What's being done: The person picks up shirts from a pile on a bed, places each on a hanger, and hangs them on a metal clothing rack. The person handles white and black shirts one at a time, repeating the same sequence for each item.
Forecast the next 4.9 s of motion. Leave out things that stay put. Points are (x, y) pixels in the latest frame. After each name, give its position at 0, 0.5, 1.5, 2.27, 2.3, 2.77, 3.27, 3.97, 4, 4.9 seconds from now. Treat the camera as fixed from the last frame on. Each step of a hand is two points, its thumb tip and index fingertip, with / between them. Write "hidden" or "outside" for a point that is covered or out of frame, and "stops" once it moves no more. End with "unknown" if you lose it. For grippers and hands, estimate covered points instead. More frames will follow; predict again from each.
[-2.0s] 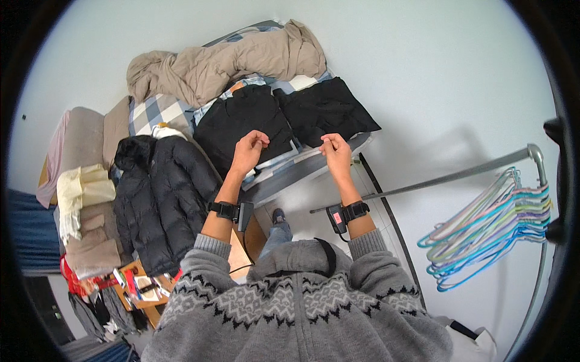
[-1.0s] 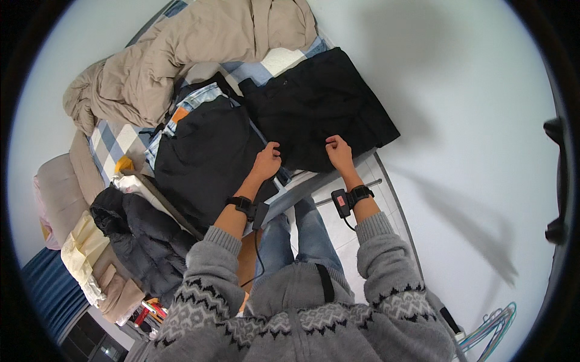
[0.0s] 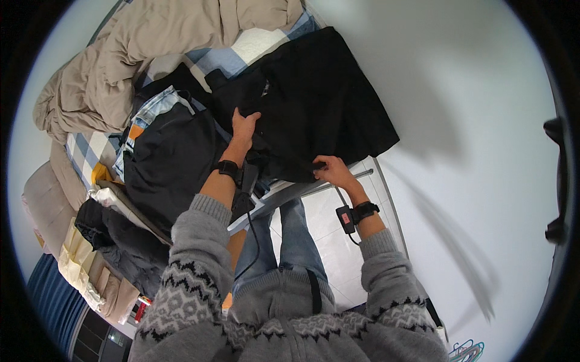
black T-shirt with printed collar tape: (301, 109) (300, 113) (281, 265) outside outside outside (319, 355) outside outside (330, 352)
left hand: (260, 110)/(245, 106) (295, 172)/(302, 144) (267, 237)/(310, 219) outside outside (350, 359)/(360, 346) outside outside outside outside
right hand: (316, 172)/(314, 165) (288, 148)/(299, 130) (300, 282)/(312, 245) outside outside outside outside outside outside outside

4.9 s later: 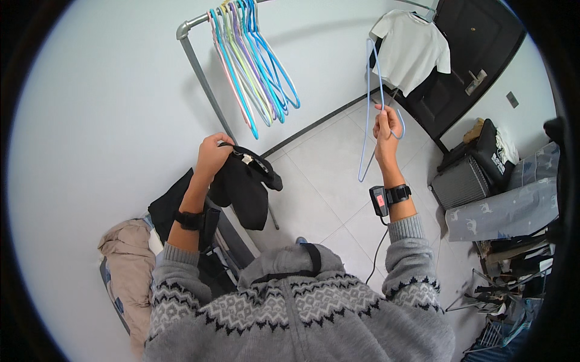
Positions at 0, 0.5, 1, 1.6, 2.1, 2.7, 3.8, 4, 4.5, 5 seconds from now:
black T-shirt with printed collar tape: (246, 188) (261, 195) (247, 210) (261, 212) (288, 205) (319, 189) (364, 172) (363, 164) (356, 166) (343, 164)
light blue hanger: (374, 109) (320, 108) (249, 165) (280, 197) (299, 191) (345, 164) (389, 146) (383, 132) (371, 129) (373, 117)
left hand: (227, 150)/(230, 148) (236, 153)/(241, 152) (209, 162)/(217, 160) (205, 181)/(202, 178) (276, 184)/(276, 181) (313, 165)/(311, 162) (361, 135)/(361, 130) (350, 120)/(350, 116) (337, 120)/(335, 114) (294, 113)/(290, 111)
right hand: (383, 110)/(375, 108) (359, 138)/(342, 136) (286, 172)/(280, 179) (290, 193)/(294, 199) (309, 190)/(310, 192) (347, 165)/(346, 172) (391, 151)/(392, 147) (411, 158)/(413, 148) (398, 151)/(403, 147) (404, 138)/(410, 137)

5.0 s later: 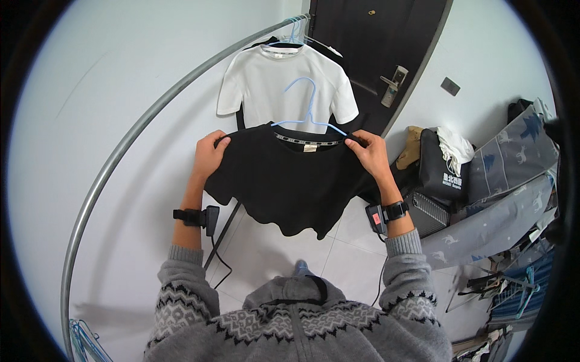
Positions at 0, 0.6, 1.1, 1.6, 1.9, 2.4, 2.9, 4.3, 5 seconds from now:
black T-shirt with printed collar tape: (285, 183) (282, 166) (275, 158) (277, 164) (278, 166) (288, 162) stops
light blue hanger: (308, 120) (304, 112) (295, 111) (298, 112) (303, 112) (300, 108) (300, 108) hidden hidden
left hand: (228, 139)/(225, 139) (216, 129)/(211, 127) (210, 130)/(208, 130) (215, 129)/(199, 124) (202, 151)/(191, 141) (201, 208)/(190, 193) (227, 305)/(217, 296) outside outside
right hand: (348, 141)/(354, 140) (349, 134)/(351, 133) (338, 130)/(339, 126) (342, 138)/(341, 131) (354, 146)/(354, 137) (331, 163)/(328, 160) (283, 216)/(280, 218) outside outside

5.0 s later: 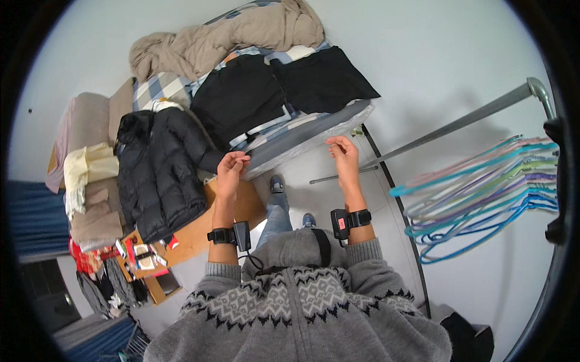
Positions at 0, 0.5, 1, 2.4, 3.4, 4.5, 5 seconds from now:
plain black shirt: (323, 81) (323, 81) (323, 81) (321, 90) (330, 67) (349, 172) (348, 214)
left hand: (241, 160)/(244, 154) (258, 104)/(263, 100) (279, 108)/(283, 109) (327, 84)/(327, 80) (318, 55)/(323, 55) (396, 156)/(394, 165) (399, 260)/(390, 252)
right hand: (332, 144)/(328, 141) (328, 111)/(325, 109) (331, 107)/(328, 107) (337, 82)/(340, 82) (377, 71)/(376, 62) (398, 237)/(390, 236) (463, 297)/(459, 289)

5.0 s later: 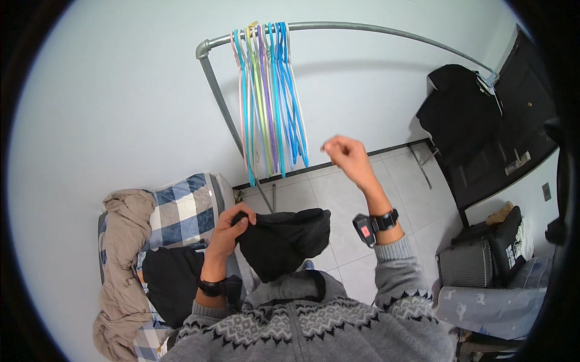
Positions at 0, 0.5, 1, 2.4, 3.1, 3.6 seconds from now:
plain black shirt: (281, 240) (275, 238) (274, 234) (350, 241) (365, 228) (353, 221)
white hanger: (299, 100) (304, 97) (320, 84) (451, 174) (382, 193) (385, 188)
left hand: (248, 217)/(251, 222) (275, 211)/(275, 216) (278, 205)/(279, 203) (350, 212)/(362, 206) (352, 195)/(366, 184) (338, 185)/(352, 165)
right hand: (324, 147)/(323, 151) (303, 102)/(302, 110) (326, 89)/(321, 96) (467, 193)/(456, 198) (407, 205)/(397, 215) (406, 209)/(397, 219)

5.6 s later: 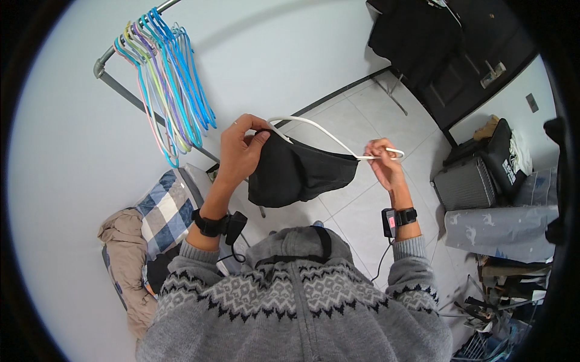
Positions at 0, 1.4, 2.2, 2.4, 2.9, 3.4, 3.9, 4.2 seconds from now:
plain black shirt: (295, 172) (308, 167) (374, 142) (384, 137) (393, 115) (396, 83) (414, 51) (420, 36)
white hanger: (326, 140) (339, 144) (395, 120) (402, 114) (412, 93) (403, 68) (417, 30) (425, 14)
left hand: (264, 132)/(266, 126) (288, 126)/(291, 121) (356, 110)/(359, 106) (371, 112)/(372, 108) (379, 99)/(376, 94) (377, 63)/(374, 60) (394, 25)/(390, 23) (394, 7)/(391, 6)
right hand: (382, 154)/(376, 148) (374, 135)/(372, 136) (397, 103)/(393, 111) (401, 98)/(398, 105) (415, 78)/(411, 84) (429, 86)/(431, 89) (444, 53)/(448, 59) (449, 37)/(452, 41)

